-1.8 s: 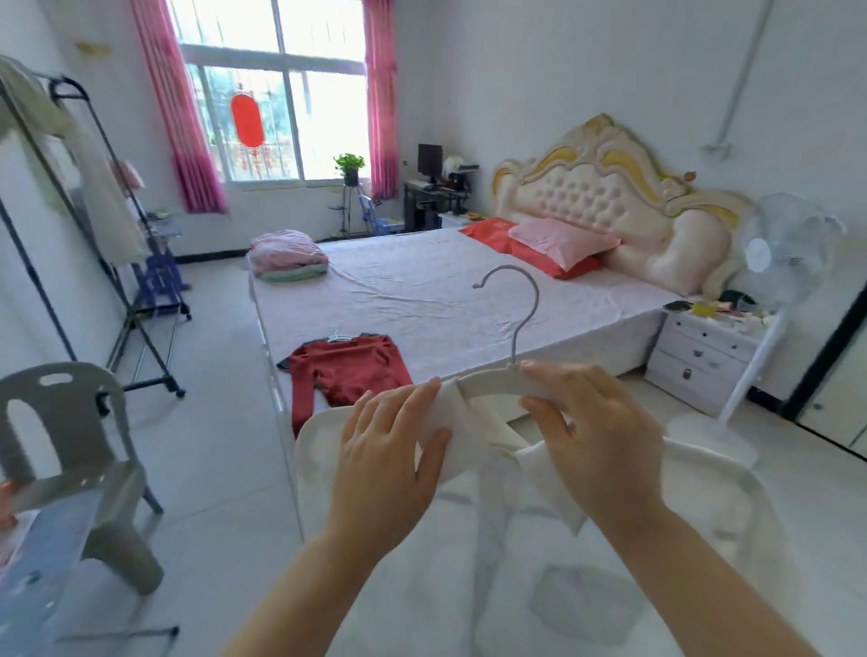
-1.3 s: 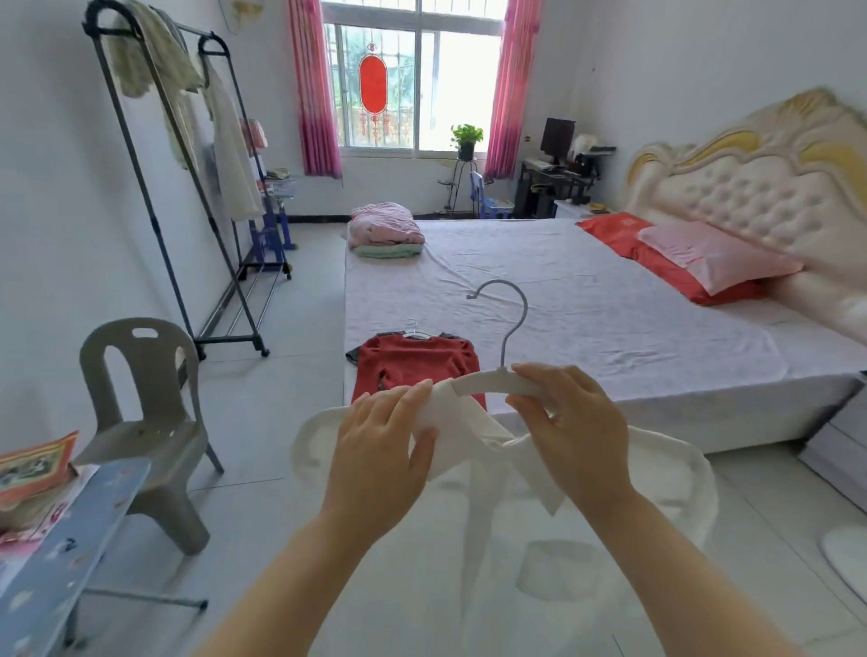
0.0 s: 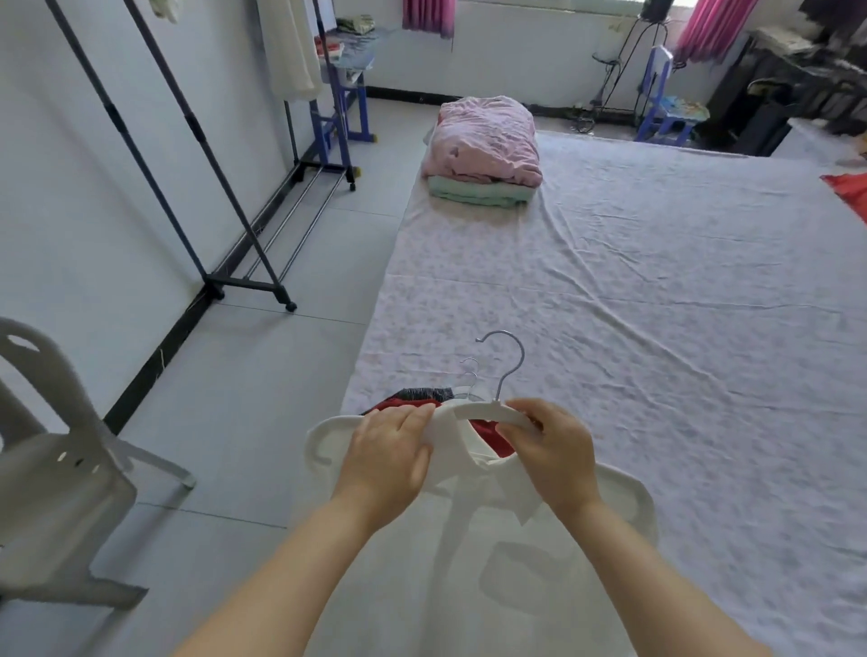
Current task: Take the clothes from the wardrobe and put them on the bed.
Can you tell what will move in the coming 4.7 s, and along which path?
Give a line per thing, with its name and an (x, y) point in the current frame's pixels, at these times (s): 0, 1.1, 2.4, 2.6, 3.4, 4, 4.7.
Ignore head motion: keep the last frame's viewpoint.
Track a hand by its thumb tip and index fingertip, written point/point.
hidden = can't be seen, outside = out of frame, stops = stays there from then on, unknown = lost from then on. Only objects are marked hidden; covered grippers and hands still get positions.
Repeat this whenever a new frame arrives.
white collared shirt on hanger: (474, 555) (469, 506) hidden hidden hidden hidden hidden
left hand: (425, 440)/(430, 400) (491, 380)/(501, 351) unknown
right hand: (502, 427)/(501, 411) (570, 434)/(572, 418) unknown

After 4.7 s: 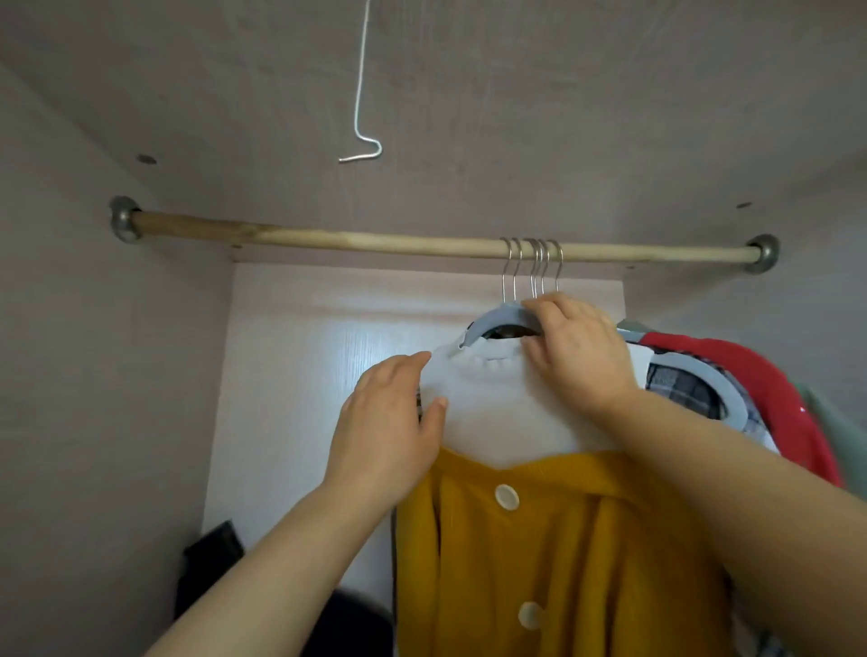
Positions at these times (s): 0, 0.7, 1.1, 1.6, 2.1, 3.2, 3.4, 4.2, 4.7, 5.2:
yellow and white knit top on hanger: (542, 528) (490, 476) outside hidden hidden hidden hidden hidden hidden hidden
left hand: (440, 386)/(425, 337) (405, 338)/(382, 288) (166, 584)/(100, 502) unknown
right hand: (529, 334)/(527, 303) (475, 280)/(473, 256) (297, 425)/(289, 378) unknown

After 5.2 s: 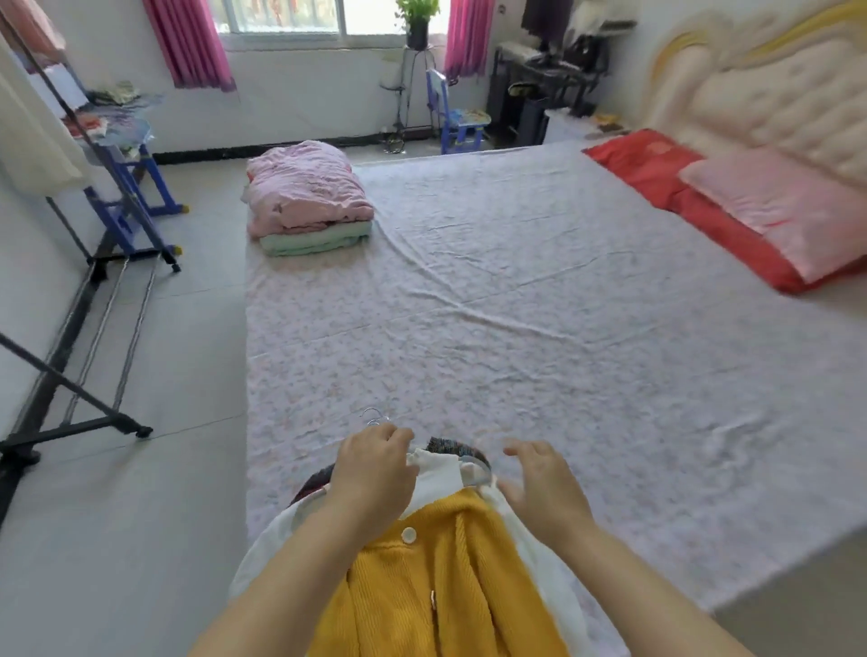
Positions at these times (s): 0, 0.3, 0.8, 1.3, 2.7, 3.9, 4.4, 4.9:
left hand: (419, 448)/(415, 420) (569, 580)/(581, 522) unknown
right hand: (495, 467)/(500, 440) outside/(706, 654) unknown

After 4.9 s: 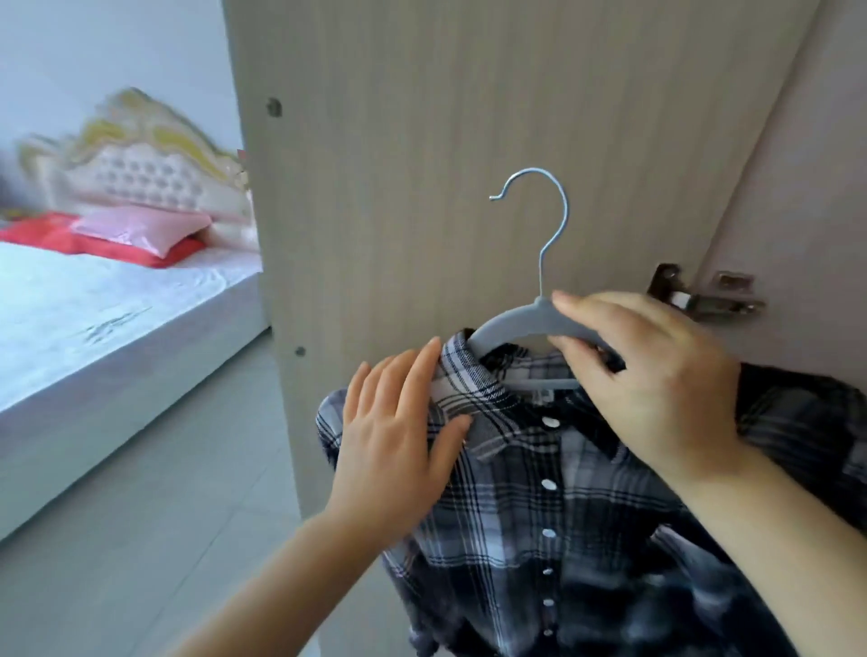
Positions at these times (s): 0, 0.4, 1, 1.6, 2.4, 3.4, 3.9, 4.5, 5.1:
black and white plaid shirt on hanger: (549, 522) (261, 546) outside outside outside outside outside stops
left hand: (464, 407)/(434, 340) (66, 451)/(21, 400) outside outside outside outside outside outside outside
right hand: (565, 322)/(568, 289) (148, 371)/(143, 340) outside outside outside outside outside outside outside

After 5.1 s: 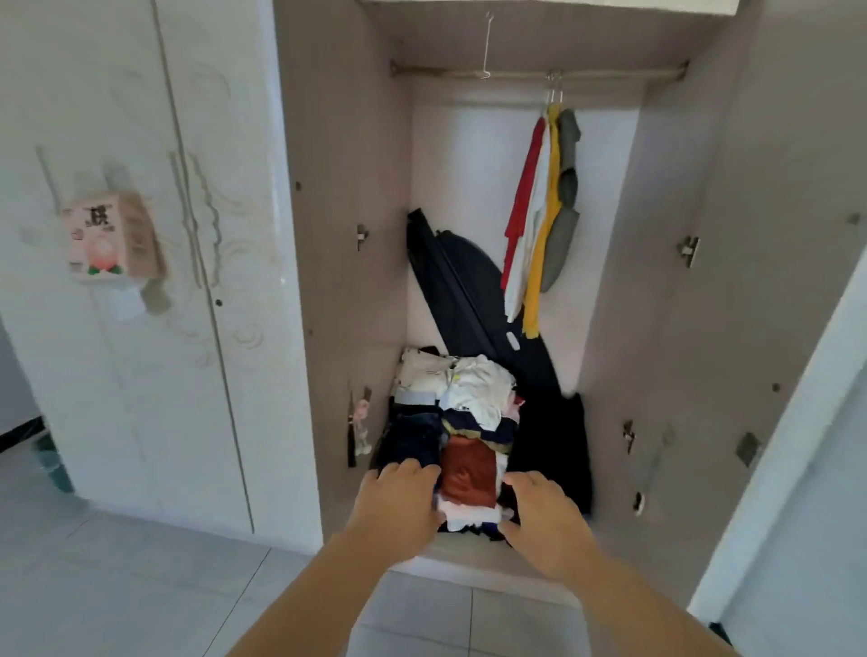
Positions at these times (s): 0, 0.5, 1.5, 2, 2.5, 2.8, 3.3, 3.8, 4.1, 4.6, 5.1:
red T-shirt on hanger: (523, 203) (523, 203) (523, 203) (552, 188) (543, 170) (514, 185) (450, 242) (426, 319) (383, 427) outside hidden
left hand: (443, 502)/(440, 459) (509, 303)/(508, 284) (504, 151)/(502, 131) (512, 146)/(511, 128) (504, 132)/(501, 109) (481, 140)/(472, 116) (417, 220)/(397, 205) (380, 312)/(350, 301) (331, 442)/(276, 464) unknown
right hand: (495, 515)/(498, 471) (530, 317)/(535, 294) (522, 145)/(515, 129) (560, 122)/(565, 104) (552, 92)/(555, 78) (499, 125)/(497, 111) (419, 197)/(414, 184) (370, 275)/(358, 261) (285, 404)/(270, 380) outside unknown

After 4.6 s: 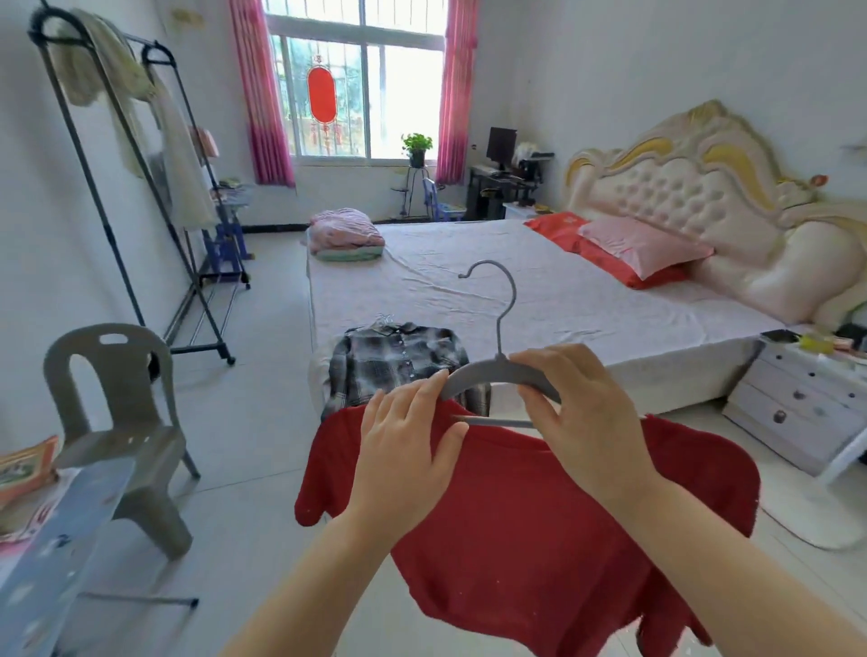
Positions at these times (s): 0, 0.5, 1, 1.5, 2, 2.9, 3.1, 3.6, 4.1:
red T-shirt on hanger: (508, 528) (466, 356) (417, 302) (406, 288) (404, 296) (423, 256) (423, 256) hidden hidden
left hand: (462, 418)/(445, 367) (431, 315)/(420, 288) (399, 291)/(393, 275) (391, 282)/(384, 271) (383, 289)/(376, 282) (463, 283)/(473, 277) (508, 301)/(525, 297) (554, 471)/(618, 492) unknown
right hand: (522, 391)/(516, 352) (467, 291)/(465, 267) (422, 279)/(420, 268) (406, 274)/(405, 267) (409, 297)/(407, 294) (491, 302)/(504, 300) (527, 330)/(548, 330) (538, 540)/(589, 576) unknown

